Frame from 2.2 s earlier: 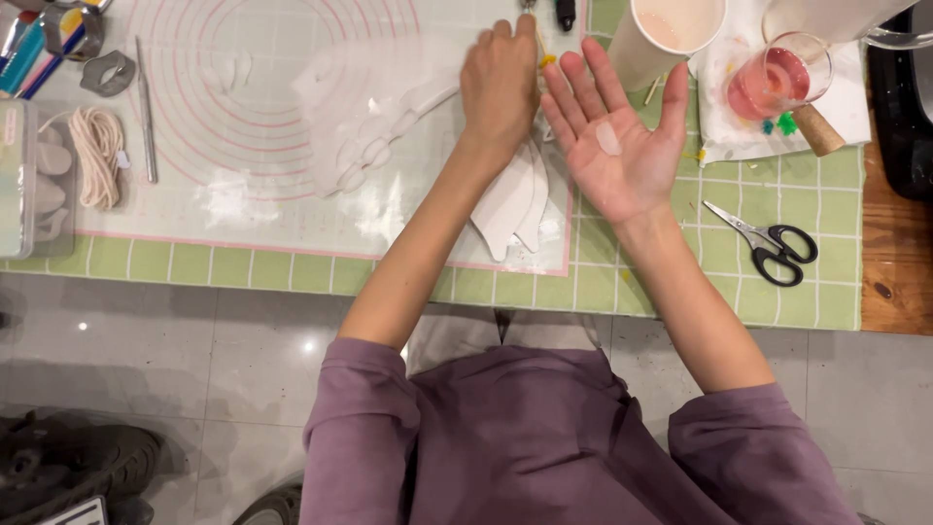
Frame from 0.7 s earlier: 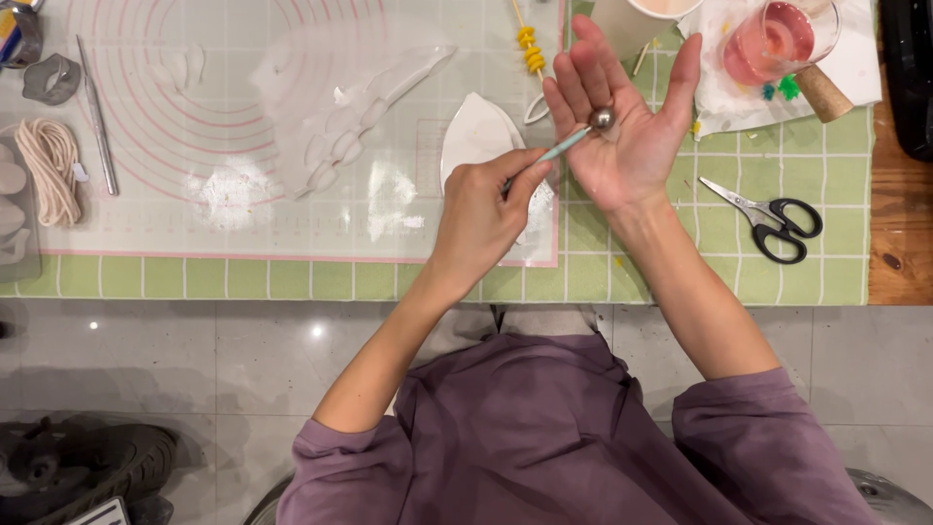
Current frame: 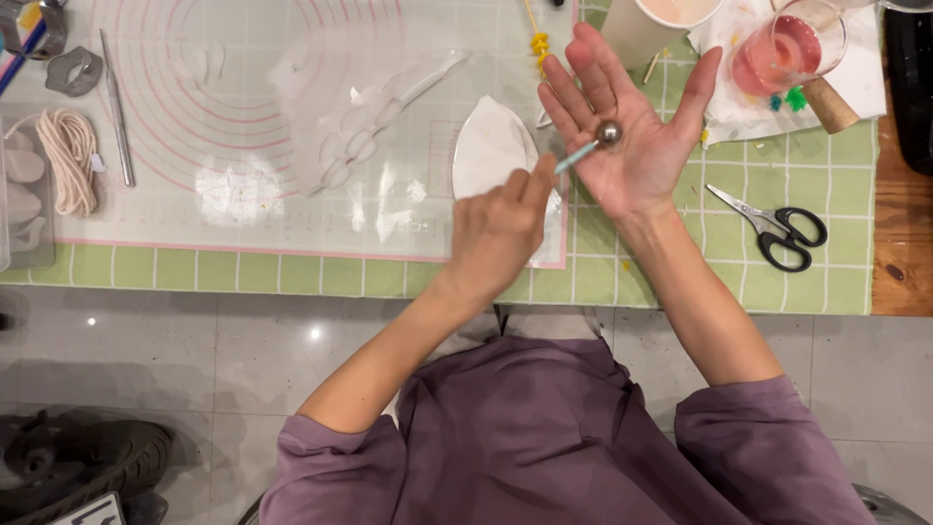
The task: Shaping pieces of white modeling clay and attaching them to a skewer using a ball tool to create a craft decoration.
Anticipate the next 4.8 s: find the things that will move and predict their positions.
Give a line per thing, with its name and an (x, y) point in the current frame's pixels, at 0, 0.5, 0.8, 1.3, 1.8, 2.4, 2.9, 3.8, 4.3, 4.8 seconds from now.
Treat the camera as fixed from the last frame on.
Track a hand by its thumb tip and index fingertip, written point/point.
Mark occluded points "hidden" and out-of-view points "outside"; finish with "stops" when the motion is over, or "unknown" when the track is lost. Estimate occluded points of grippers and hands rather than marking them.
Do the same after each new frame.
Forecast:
ball tool with light blue handle: (563, 165) (556, 173) (523, 148) (509, 134) (507, 138) (478, 147) (470, 146) (474, 148) stops
small white clay petal: (608, 140) (603, 140) (571, 100) (558, 92) (562, 99) (549, 140) stops
left hand: (542, 188)/(547, 154) (545, 198)/(550, 163) (517, 164)/(524, 158) (499, 151)/(494, 127) (497, 152)/(495, 129) (472, 156)/(474, 143) (462, 153)/(466, 140) (479, 153)/(468, 143) (475, 151)/(465, 143) (481, 159)/(469, 150)
right hand: (730, 58)/(582, 34) (732, 57)/(583, 34) (629, 69)/(564, 41) (569, 103)/(552, 77) (587, 93)/(554, 73) (557, 127)/(535, 126) (551, 129)/(531, 130) (542, 130)/(521, 134) (547, 127)/(522, 133) (555, 114)/(531, 130)

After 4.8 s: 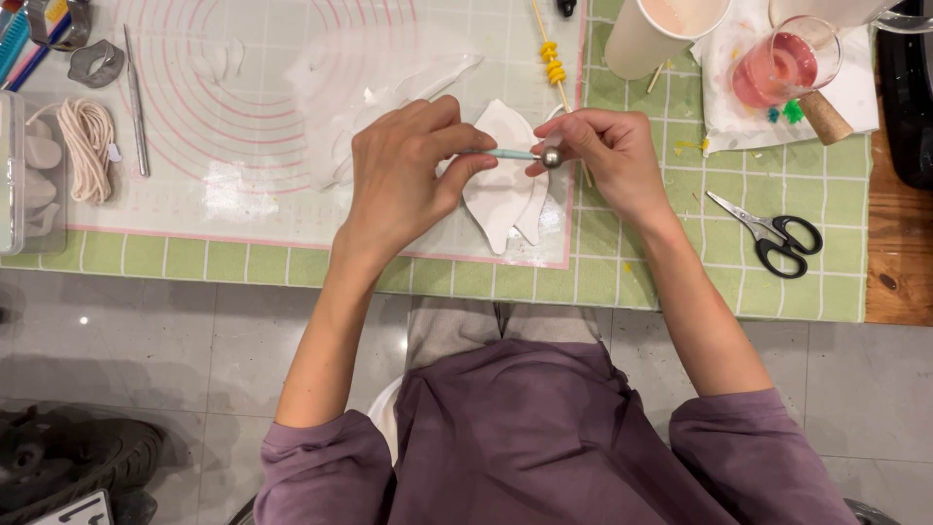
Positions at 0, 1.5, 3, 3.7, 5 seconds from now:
ball tool with light blue handle: (490, 152) (506, 22) stops
small white clay petal: (555, 149) (546, 93) (536, 63) (546, 55) (545, 80)
left hand: (493, 158)/(481, 150) (549, 71)/(548, 74) (530, 53)/(529, 62) (513, 51)/(534, 40) (530, 85)/(545, 63)
right hand: (565, 118)/(541, 134) (550, 102)/(568, 43) (545, 81)/(553, 66) (556, 82)/(564, 71) (548, 99)/(556, 71)

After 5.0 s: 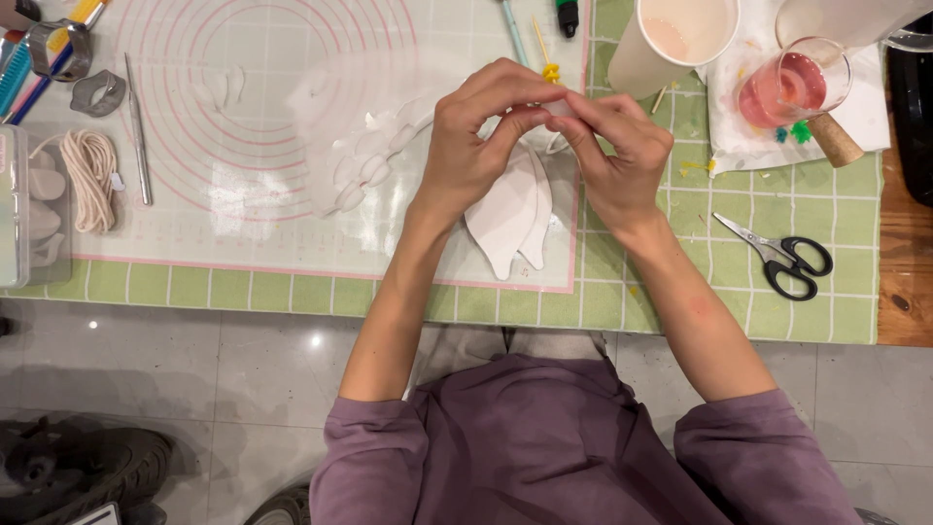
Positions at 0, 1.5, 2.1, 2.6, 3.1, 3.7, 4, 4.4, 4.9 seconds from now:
small white clay petal: (557, 106) (543, 100) (334, 89) (228, 84) (221, 85) (208, 88) stops
left hand: (541, 108)/(557, 87) (535, 91)/(534, 94) (292, 42)/(288, 45) (216, 54)/(206, 67) unknown
right hand: (558, 118)/(567, 91) (563, 109)/(553, 106) (569, 114)/(560, 105) (557, 127)/(550, 112) (570, 118)/(561, 107) (584, 110)/(572, 102) (612, 132)/(601, 120) (618, 139)/(605, 128) (618, 139)/(604, 123)

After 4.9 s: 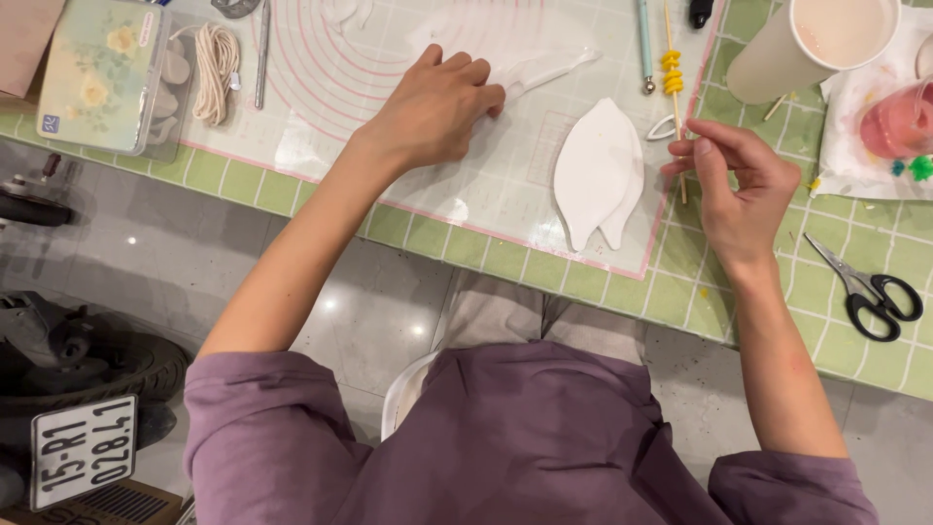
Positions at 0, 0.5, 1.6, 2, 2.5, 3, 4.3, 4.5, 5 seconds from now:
white leaf-shaped veiner mold half: (595, 172) (595, 172) (637, 122) (622, 133) (605, 148) (601, 167) stops
left hand: (457, 118)/(486, 113) (461, 115)/(479, 110) (598, 199)/(586, 192) (608, 201)/(597, 192) (588, 195)/(573, 194) (570, 213)/(588, 190) (575, 213)/(586, 196) (574, 220)/(589, 198) (584, 251)/(604, 227)
right hand: (701, 141)/(691, 124) (681, 149)/(675, 130) (706, 111)/(684, 108) (685, 138)/(668, 130) (660, 184)/(647, 170) (620, 247)/(611, 223) (623, 248)/(621, 229) (624, 248)/(618, 228) (639, 245)/(610, 222)

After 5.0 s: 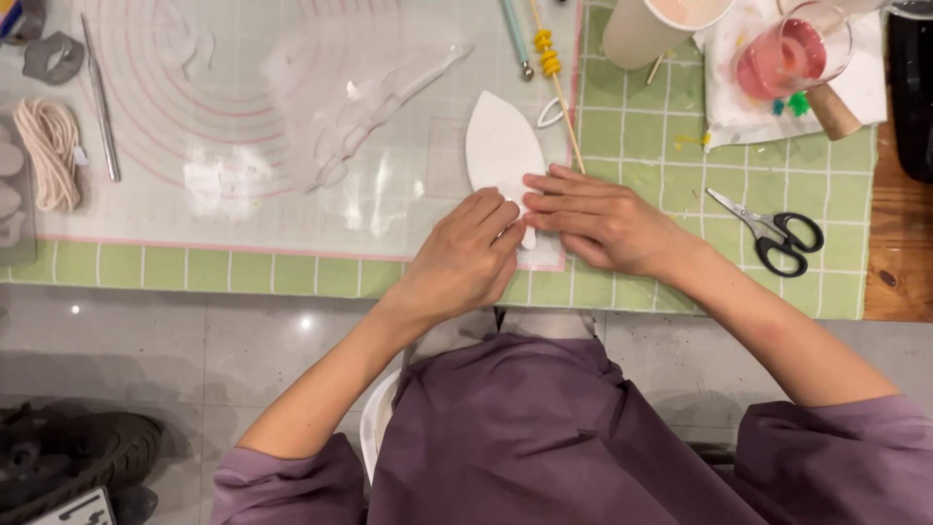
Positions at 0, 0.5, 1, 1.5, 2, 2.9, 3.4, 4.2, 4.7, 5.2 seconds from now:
white leaf-shaped veiner mold half: (504, 160) (505, 160) (502, 159) (504, 153) (501, 158) (501, 152) (503, 148) (504, 146) stops
white leaf-shaped veiner mold half: hidden hidden hidden hidden hidden (501, 231) (497, 234) (493, 233) (491, 236) (485, 245)
left hand: (505, 254)/(518, 226) (514, 257)/(522, 233) (528, 252)/(532, 232) (520, 230)/(520, 195) (502, 216)/(514, 207) (503, 216)/(515, 177) (502, 213)/(511, 183) (503, 211)/(501, 200) (502, 206)/(491, 198) (497, 197)/(493, 185)
right hand: (562, 231)/(526, 217) (564, 226)/(533, 217) (557, 229)/(530, 199) (534, 215)/(530, 195) (536, 225)/(525, 200) (541, 205)/(530, 187) (541, 203)/(531, 185) (546, 194)/(531, 182) (544, 191)/(529, 176) (550, 199)/(530, 211)

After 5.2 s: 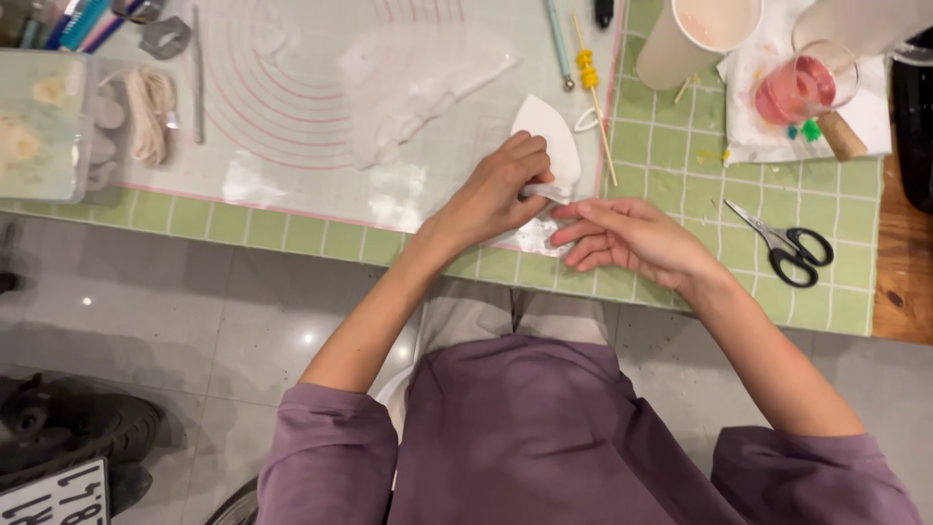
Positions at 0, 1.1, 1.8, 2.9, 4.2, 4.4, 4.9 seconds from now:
ball tool with light blue handle: (557, 35) (557, 35) (557, 35) (557, 35) (558, 9) (558, 6) (626, 55)
small white clay petal: hidden hidden hidden hidden (637, 167) (647, 167) (654, 159)
white leaf-shaped veiner mold half: (548, 146) (558, 124) (549, 129) (547, 129) (550, 187) stops
white leaf-shaped veiner mold half: (557, 194) (565, 176) (568, 176) (569, 176) hidden hidden hidden
left hand: (537, 198)/(536, 185) (536, 173)/(538, 167) (550, 201)/(544, 177) (557, 203)/(554, 187) (575, 51)/(568, 33) (566, 44)/(557, 20) (575, 106)/(595, 63)
right hand: (584, 206)/(562, 218) (573, 212)/(561, 201) (568, 212)/(561, 202) (569, 217)/(560, 206) (724, 105)/(623, 65) (742, 100)/(621, 67) (744, 100)/(639, 64)

